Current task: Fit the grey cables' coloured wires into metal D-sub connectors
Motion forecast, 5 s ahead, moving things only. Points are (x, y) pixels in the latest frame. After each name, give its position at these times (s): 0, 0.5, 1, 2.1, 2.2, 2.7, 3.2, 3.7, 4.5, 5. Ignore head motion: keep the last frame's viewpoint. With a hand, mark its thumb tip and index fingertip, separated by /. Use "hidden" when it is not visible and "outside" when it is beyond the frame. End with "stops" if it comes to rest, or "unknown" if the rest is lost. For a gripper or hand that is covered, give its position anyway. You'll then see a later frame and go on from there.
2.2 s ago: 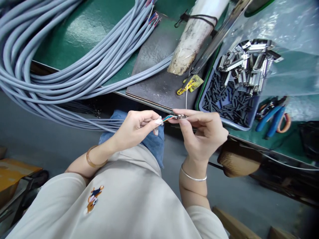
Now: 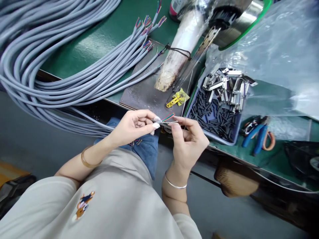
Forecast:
grey cable with coloured wires: (159, 122) (155, 123) (153, 124) (154, 123) (154, 123) (151, 126) (150, 127) (150, 126) (152, 129) (148, 128)
thin solder wire: (182, 110) (176, 110) (173, 111) (173, 111) (173, 111) (174, 113) (176, 113) (176, 113) (178, 114) (174, 113)
left hand: (162, 129)/(159, 124) (160, 130)/(156, 125) (156, 127)/(155, 126) (159, 126)/(154, 124) (158, 127)/(154, 126) (157, 129)/(157, 129) (156, 130)/(157, 131) (156, 129)/(157, 130) (159, 132)/(157, 132) (164, 131)/(158, 129)
right hand: (173, 122)/(171, 120) (166, 122)/(164, 122) (161, 123)/(161, 125) (163, 123)/(163, 123) (163, 123)/(163, 122) (164, 125)/(162, 125) (165, 126)/(163, 124) (165, 125)/(163, 124) (166, 127)/(164, 128) (163, 126)/(162, 128)

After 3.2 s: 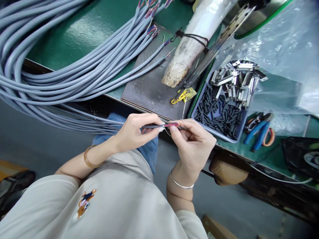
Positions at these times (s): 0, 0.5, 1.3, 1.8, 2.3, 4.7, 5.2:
grey cable with coloured wires: (156, 126) (155, 125) (157, 128) (154, 127) (152, 126) (127, 130) (144, 127)
thin solder wire: (183, 112) (185, 111) (187, 113) (182, 111) (184, 113) (184, 120) (191, 126)
left hand: (162, 129)/(163, 130) (162, 128)/(163, 129) (165, 131)/(163, 131) (172, 132)/(165, 129) (166, 131)/(159, 129) (128, 129)/(124, 129) (148, 128)/(139, 126)
right hand: (171, 125)/(169, 123) (172, 124)/(170, 123) (173, 126)/(170, 127) (169, 125)/(168, 128) (174, 128)/(168, 126) (166, 136)/(165, 128) (166, 142)/(165, 147)

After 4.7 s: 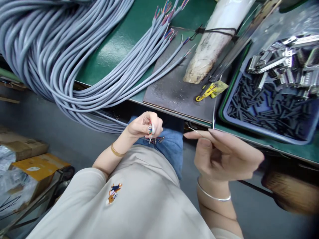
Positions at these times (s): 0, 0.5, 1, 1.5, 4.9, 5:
grey cable with coloured wires: (151, 129) (168, 126) (177, 119) (163, 116) (156, 136) (170, 126)
thin solder wire: (214, 116) (224, 122) (216, 117) (214, 119) hidden hidden
left hand: (152, 128)/(147, 129) (173, 127)/(162, 125) (187, 121)/(173, 122) (173, 116)/(161, 118) (161, 137)/(156, 137) (175, 129)/(166, 126)
right hand: (194, 135)/(191, 126) (193, 141)/(193, 145) (189, 131)/(187, 119) (190, 137)/(188, 128) unknown

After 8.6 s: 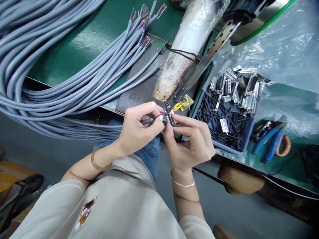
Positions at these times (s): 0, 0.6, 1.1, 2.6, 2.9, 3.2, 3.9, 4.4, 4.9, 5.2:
grey cable with coloured wires: (151, 120) (150, 121) (152, 120) (154, 118) (154, 118) (155, 118) (154, 123) (153, 126) (152, 118) (152, 116)
metal D-sub connector: (169, 115) (168, 118) (166, 117) (169, 114) (170, 114) (170, 116) (167, 120) (166, 128) (167, 117) (168, 115)
left hand: (163, 119)/(159, 125) (161, 122)/(157, 126) (162, 122)/(155, 125) (165, 119)/(162, 122) (167, 121)/(162, 123) (165, 120)/(160, 123) (162, 126)/(157, 128) (163, 133)/(157, 132) (164, 120)/(157, 123) (164, 117)/(159, 120)
right hand: (166, 123)/(169, 130) (164, 128)/(166, 132) (168, 126)/(170, 131) (171, 126)/(173, 127) (172, 127)/(174, 129) (172, 127)/(175, 130) (170, 128)/(172, 131) (186, 133)/(188, 137) (168, 128)/(171, 132) (170, 125)/(172, 128)

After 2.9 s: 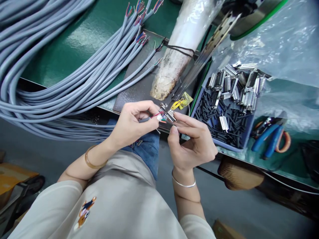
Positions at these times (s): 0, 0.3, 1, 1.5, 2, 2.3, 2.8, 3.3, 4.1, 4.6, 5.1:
grey cable with coloured wires: (152, 118) (152, 117) (152, 122) (151, 126) (150, 117) (150, 116) (150, 118) (149, 116) (150, 121) (145, 126) (147, 122)
metal D-sub connector: (168, 114) (168, 115) (165, 119) (164, 128) (165, 116) (166, 114) (166, 116) (165, 112) (166, 117) (159, 122) (160, 115)
thin solder wire: (189, 108) (190, 110) (190, 113) (191, 114) (189, 111) (188, 109) (190, 110) (188, 108) (189, 112) (208, 123) (181, 114)
left hand: (165, 121)/(160, 122) (163, 119)/(157, 122) (160, 126)/(155, 128) (162, 133)/(155, 132) (162, 119)/(155, 122) (162, 116)/(157, 119) (161, 119)/(155, 121) (161, 116)/(157, 119) (163, 123)/(155, 121) (163, 134)/(152, 127) (163, 126)/(152, 126)
right hand: (170, 126)/(172, 128) (171, 127)/(173, 129) (169, 127)/(170, 131) (184, 132)/(187, 136) (167, 127)/(169, 131) (168, 124)/(170, 127) (167, 126)/(169, 131) (166, 123)/(168, 127) (166, 127)/(169, 132) (207, 148)/(248, 154) (163, 128)/(164, 131)

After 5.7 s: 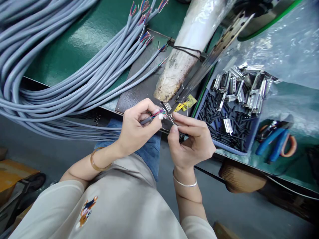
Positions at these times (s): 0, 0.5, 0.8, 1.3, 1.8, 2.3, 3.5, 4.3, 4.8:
grey cable with coloured wires: (150, 118) (149, 119) (149, 120) (150, 118) (151, 123) (151, 118) (150, 119) (150, 118) (153, 151)
metal D-sub connector: (167, 111) (166, 113) (166, 112) (169, 111) (169, 117) (170, 114) (167, 114) (167, 116) (169, 154)
thin solder wire: (187, 111) (187, 112) (187, 113) (187, 112) (204, 116) (188, 113) (185, 113) (185, 115) (190, 130)
left hand: (166, 117)/(156, 120) (164, 117)/(155, 121) (163, 120)/(158, 122) (164, 117)/(159, 121) (163, 123)/(157, 124) (164, 120)/(159, 121) (163, 119)/(158, 123) (162, 120)/(158, 123) (166, 159)/(153, 149)
right hand: (170, 126)/(172, 129) (168, 127)/(169, 132) (168, 126)/(171, 130) (169, 124)/(170, 125) (196, 137)/(219, 133) (171, 128)/(174, 133) (168, 126)/(170, 131) (165, 129)/(167, 134) (164, 155)/(169, 162)

